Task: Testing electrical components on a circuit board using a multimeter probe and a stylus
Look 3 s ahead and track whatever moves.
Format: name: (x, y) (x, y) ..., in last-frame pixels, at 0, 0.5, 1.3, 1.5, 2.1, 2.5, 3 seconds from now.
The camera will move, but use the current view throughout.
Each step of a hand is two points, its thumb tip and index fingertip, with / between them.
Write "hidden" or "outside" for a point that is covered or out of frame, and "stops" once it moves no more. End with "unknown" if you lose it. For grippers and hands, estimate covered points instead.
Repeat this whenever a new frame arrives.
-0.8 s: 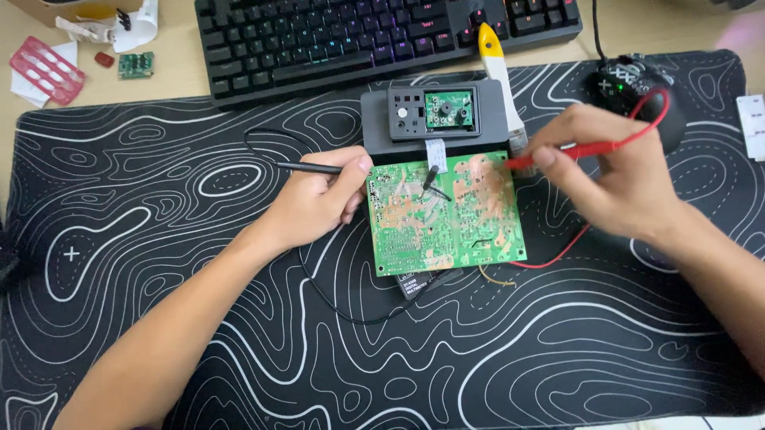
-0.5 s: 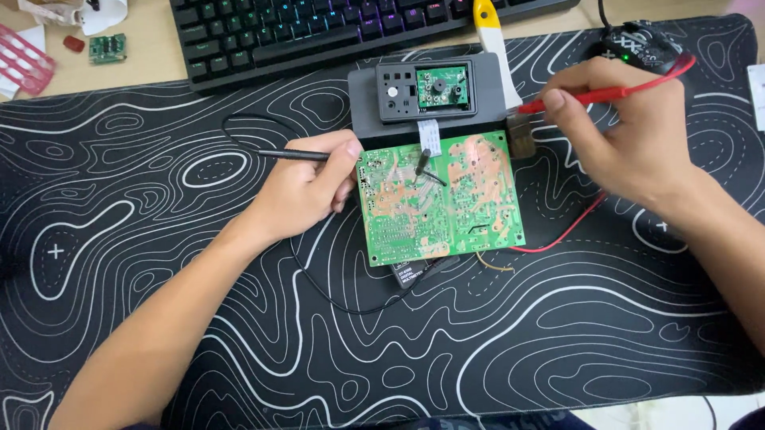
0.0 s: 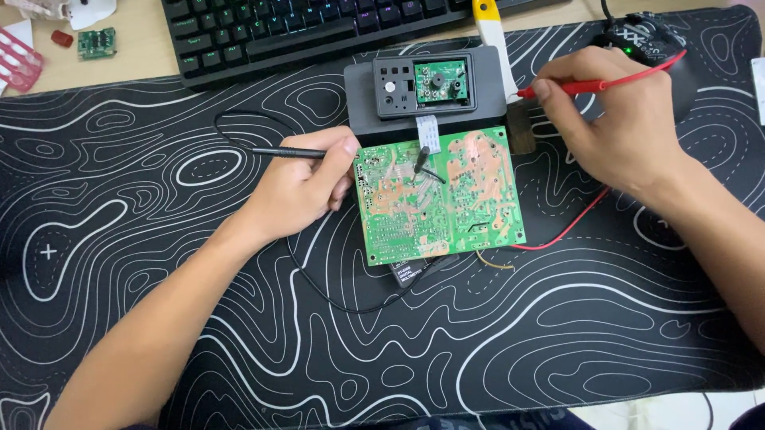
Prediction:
red multimeter probe: (564, 88) (582, 87) (534, 168) (532, 168) (529, 178) (527, 186) (518, 207)
right hand: (543, 82)/(541, 82) (562, 74)/(557, 75) (508, 169)/(492, 172) (509, 170)/(495, 174) (507, 178)/(493, 182) (506, 185)/(492, 191) (493, 213)/(477, 216)

